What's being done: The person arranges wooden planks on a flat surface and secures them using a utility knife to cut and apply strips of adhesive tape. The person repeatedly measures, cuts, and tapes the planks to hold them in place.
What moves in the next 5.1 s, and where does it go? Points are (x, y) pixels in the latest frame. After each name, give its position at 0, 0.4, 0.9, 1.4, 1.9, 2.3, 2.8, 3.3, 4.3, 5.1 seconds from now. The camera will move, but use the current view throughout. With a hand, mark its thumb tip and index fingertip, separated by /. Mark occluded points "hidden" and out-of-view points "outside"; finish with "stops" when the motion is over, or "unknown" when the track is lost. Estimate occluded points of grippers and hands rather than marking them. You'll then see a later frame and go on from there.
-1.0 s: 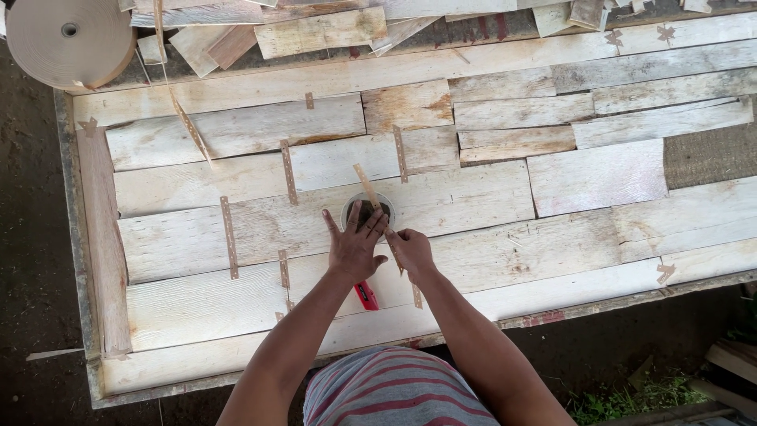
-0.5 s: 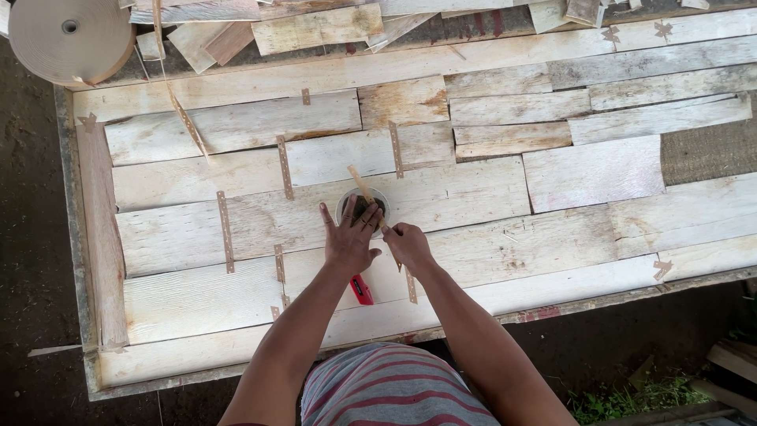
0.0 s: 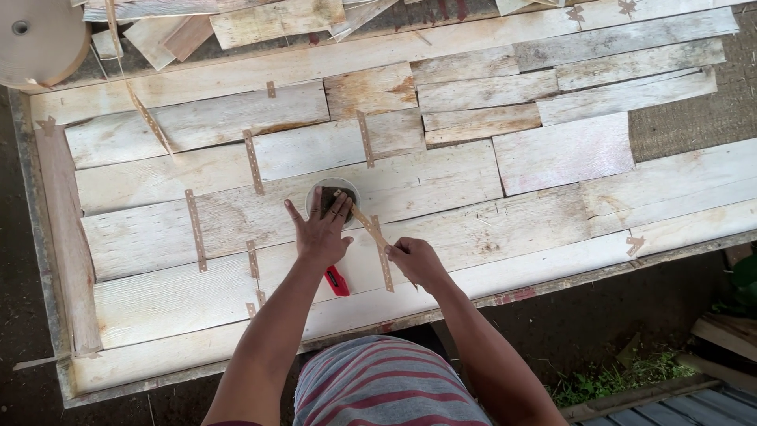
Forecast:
strip of brown perforated tape: (376, 234) (403, 244) (406, 248) (369, 196) (327, 145) (326, 117) (327, 120) (326, 119) (328, 128) (330, 130)
left hand: (350, 239)/(349, 200) (362, 235)/(354, 197) (383, 216)/(382, 216) (342, 139)/(342, 140) (308, 99)/(306, 98) (314, 68)/(311, 67) (314, 73)/(313, 71) (313, 72)/(312, 68) (338, 88)/(323, 63) (348, 102)/(328, 69)
right hand: (388, 251)/(392, 262) (417, 261)/(419, 272) (415, 261)/(420, 271) (378, 218)/(380, 226) (334, 167)/(337, 182) (329, 138)/(328, 151) stops

